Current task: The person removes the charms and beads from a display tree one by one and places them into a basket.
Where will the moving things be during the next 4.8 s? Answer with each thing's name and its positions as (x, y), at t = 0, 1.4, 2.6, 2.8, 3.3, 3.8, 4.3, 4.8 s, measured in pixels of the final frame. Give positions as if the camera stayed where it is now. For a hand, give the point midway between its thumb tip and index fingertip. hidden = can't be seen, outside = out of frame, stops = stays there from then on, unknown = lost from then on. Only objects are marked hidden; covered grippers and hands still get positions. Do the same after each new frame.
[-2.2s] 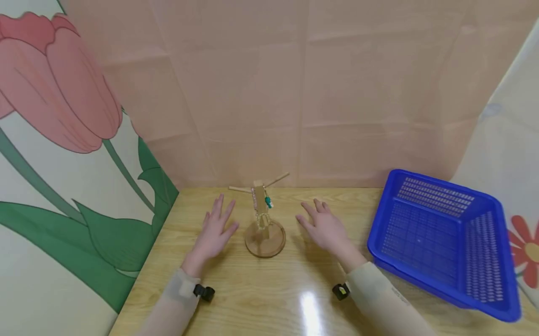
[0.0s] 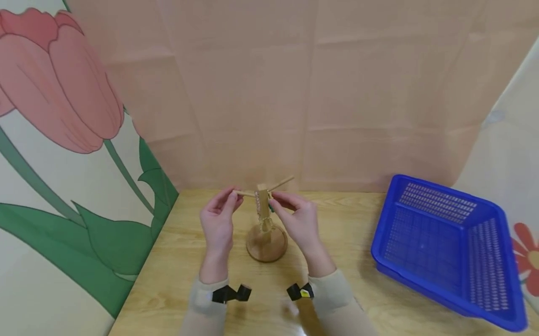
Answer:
green keychain charm: (271, 206) (271, 206) (275, 202) (275, 202) (277, 201) (283, 198) (291, 193) (307, 189)
right hand: (281, 199) (280, 196) (286, 194) (286, 193) (289, 192) (296, 189) (305, 184) (322, 178)

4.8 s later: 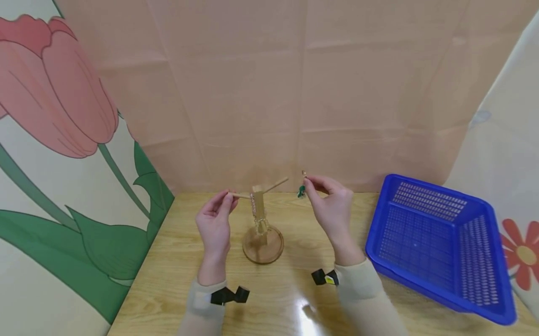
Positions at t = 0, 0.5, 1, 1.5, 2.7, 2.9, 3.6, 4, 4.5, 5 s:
green keychain charm: (302, 189) (323, 188) (338, 185) (355, 188) (398, 195) (399, 197) (402, 209) (406, 219) (402, 229) (399, 231)
right hand: (316, 179) (337, 177) (353, 174) (370, 178) (420, 185) (422, 187) (423, 198) (427, 207) (421, 219) (422, 221)

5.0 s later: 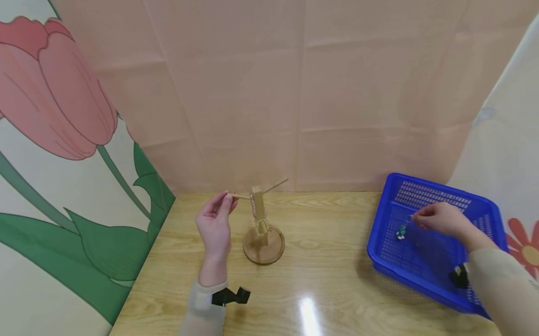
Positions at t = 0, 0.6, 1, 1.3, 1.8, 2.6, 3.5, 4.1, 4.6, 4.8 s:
right hand: (425, 221) (432, 214) (434, 207) (435, 201) (426, 193) (367, 199) (287, 216) (277, 220) stops

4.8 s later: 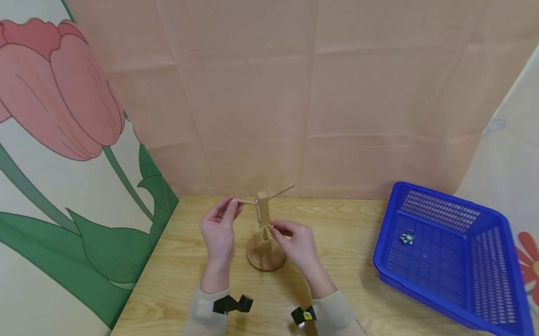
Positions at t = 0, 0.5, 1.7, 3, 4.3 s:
yellow bead bracelet: (266, 233) (267, 234) (269, 240) (273, 241) (291, 234)
right hand: (280, 227) (284, 228) (284, 233) (287, 233) (304, 224)

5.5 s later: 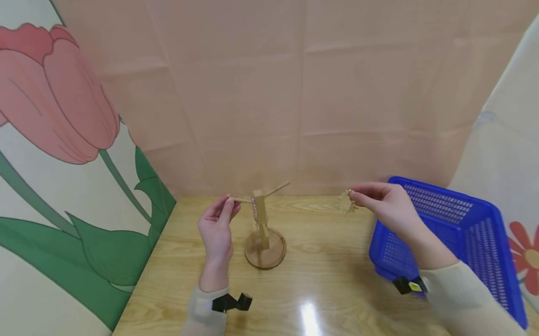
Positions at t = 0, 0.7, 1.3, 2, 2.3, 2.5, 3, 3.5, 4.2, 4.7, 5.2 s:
yellow bead bracelet: (347, 202) (387, 210) (403, 214) (414, 218) (415, 219) (415, 221) (416, 226) (420, 233) (424, 257) (429, 258) (424, 246)
right hand: (360, 192) (407, 202) (422, 206) (432, 210) (434, 211) (434, 213) (434, 218) (437, 224) (441, 246) (447, 250) (439, 229)

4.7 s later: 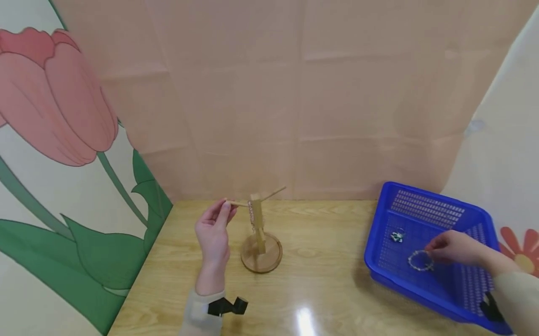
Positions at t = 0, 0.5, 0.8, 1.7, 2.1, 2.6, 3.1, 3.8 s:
yellow bead bracelet: (421, 260) (415, 248) stops
right hand: (438, 253) (431, 233) (426, 221) (374, 206) (340, 216) (310, 218) (298, 213) (293, 216)

